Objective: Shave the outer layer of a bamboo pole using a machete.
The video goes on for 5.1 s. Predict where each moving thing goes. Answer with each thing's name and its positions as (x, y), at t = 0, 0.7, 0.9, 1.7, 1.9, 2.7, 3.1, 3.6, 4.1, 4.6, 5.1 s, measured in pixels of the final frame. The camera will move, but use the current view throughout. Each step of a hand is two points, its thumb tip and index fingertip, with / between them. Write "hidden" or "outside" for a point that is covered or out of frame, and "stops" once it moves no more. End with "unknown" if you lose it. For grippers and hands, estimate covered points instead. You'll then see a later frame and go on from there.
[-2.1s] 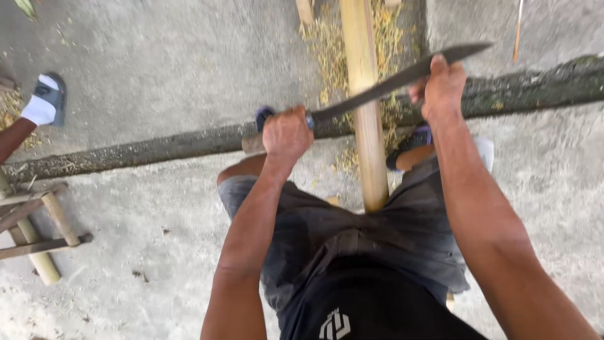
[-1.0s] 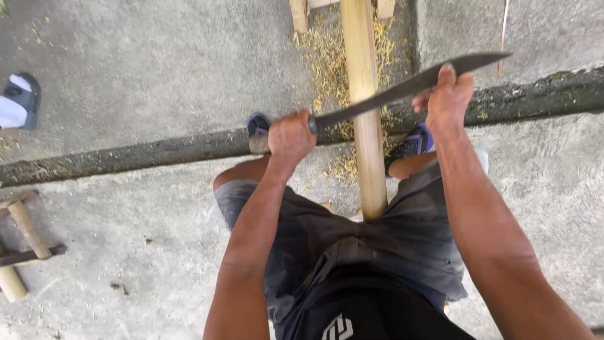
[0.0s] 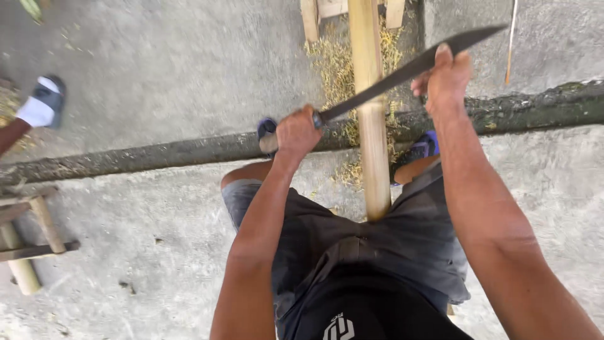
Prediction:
machete with wooden handle: (379, 89) (356, 114) (355, 121) (360, 109) (360, 112) (356, 92) (356, 117) (358, 121) (361, 124) (365, 94) (363, 103)
left hand: (316, 121)/(310, 113) (308, 142)/(305, 134) (309, 138)/(306, 134) (310, 138)/(308, 132) (307, 139)/(306, 134) (332, 143)/(322, 115) (327, 158)/(338, 114) (330, 158)/(342, 115) (329, 158)/(344, 122) (304, 130)/(300, 123) (303, 124)/(303, 118)
right hand: (446, 44)/(437, 48) (404, 88)/(396, 97) (405, 96)/(398, 104) (411, 86)/(405, 90) (414, 84)/(408, 92) (418, 71)/(405, 37) (404, 84)/(399, 74) (406, 90)/(404, 82) (409, 100)/(406, 85) (410, 86)/(424, 77) (407, 93)/(428, 91)

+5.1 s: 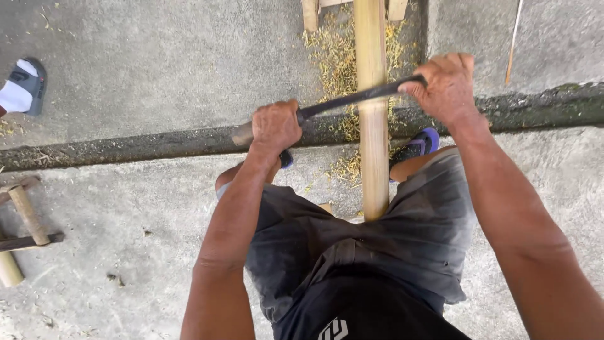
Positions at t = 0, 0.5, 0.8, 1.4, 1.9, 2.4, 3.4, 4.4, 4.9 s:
machete with wooden handle: (354, 98) (373, 80) (272, 85) (263, 124) (271, 124) (278, 113) (294, 122) (289, 121) (279, 110)
bamboo pole: (373, 106) (373, 106) (375, 87) (365, 88) (361, 101) (367, 103) (363, 103) (359, 97) (360, 102)
left hand: (293, 119)/(293, 112) (315, 146)/(314, 134) (305, 146)/(297, 141) (294, 178)/(289, 176) (296, 176)/(291, 175) (302, 173)/(296, 171) (309, 174)/(303, 170) (307, 163)/(304, 165) (301, 162)/(293, 164)
right hand: (398, 90)/(419, 88) (411, 64)/(428, 39) (364, 100)/(395, 73) (351, 70)/(363, 59) (358, 140)/(358, 130) (360, 119)/(365, 108) (347, 125)/(375, 117) (340, 158)/(374, 143) (341, 149)/(382, 134)

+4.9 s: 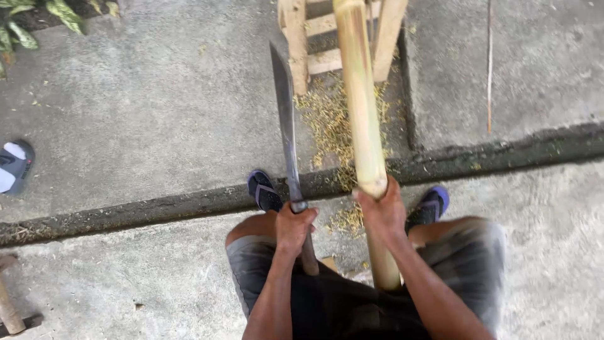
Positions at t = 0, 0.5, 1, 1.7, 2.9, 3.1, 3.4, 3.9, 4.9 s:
machete with wooden handle: (291, 159) (366, 127) (365, 146) (367, 150) (390, 174) (376, 132) (369, 125) (363, 122) (358, 126)
bamboo pole: (366, 146) (384, 148) stops
left hand: (317, 208)/(307, 210) (318, 175)/(310, 173) (309, 179)/(308, 167) (313, 180)/(308, 171) (331, 210)/(327, 195) (317, 166)/(313, 163) (308, 161)/(307, 152) (309, 149)/(305, 146) (306, 151)/(300, 148)
right hand: (354, 193)/(391, 175) (403, 107)/(411, 63) (410, 135)/(420, 119) (418, 146)/(420, 131) (429, 171)/(433, 158) (421, 132)/(424, 121) (415, 121)/(415, 112) (412, 121)/(412, 113) (409, 126)/(409, 115)

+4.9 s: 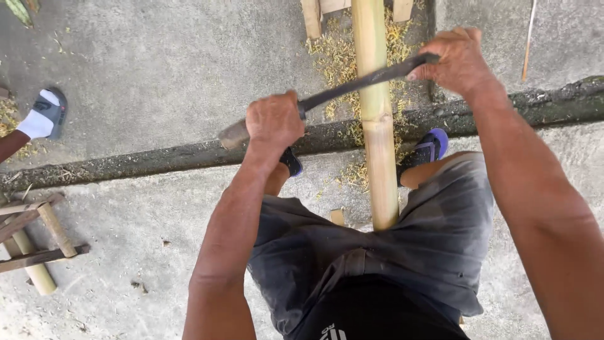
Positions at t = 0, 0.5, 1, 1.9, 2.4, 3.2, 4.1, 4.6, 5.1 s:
machete with wooden handle: (353, 86) (343, 98) (348, 110) (366, 119) (373, 122) (360, 98) (350, 120) stops
left hand: (293, 115)/(288, 111) (281, 128)/(279, 122) (289, 139)/(289, 133) (305, 143)/(303, 138) (309, 148)/(311, 145) (295, 121)/(293, 121) (292, 150)/(288, 141) (294, 147)/(296, 136) (297, 157)/(294, 145)
right hand: (413, 86)/(414, 73) (404, 87)/(405, 74) (409, 98)/(409, 81) (410, 111)/(424, 102) (407, 125)/(418, 106) (414, 88)/(417, 71) (404, 105)/(406, 94) stops

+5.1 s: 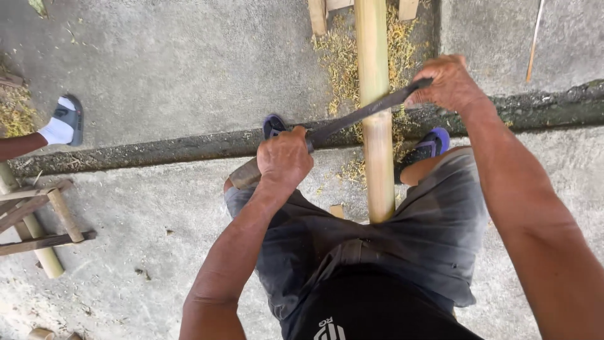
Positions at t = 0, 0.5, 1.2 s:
left hand: (299, 153)/(297, 141) (297, 151)/(298, 141) (295, 139)/(296, 133)

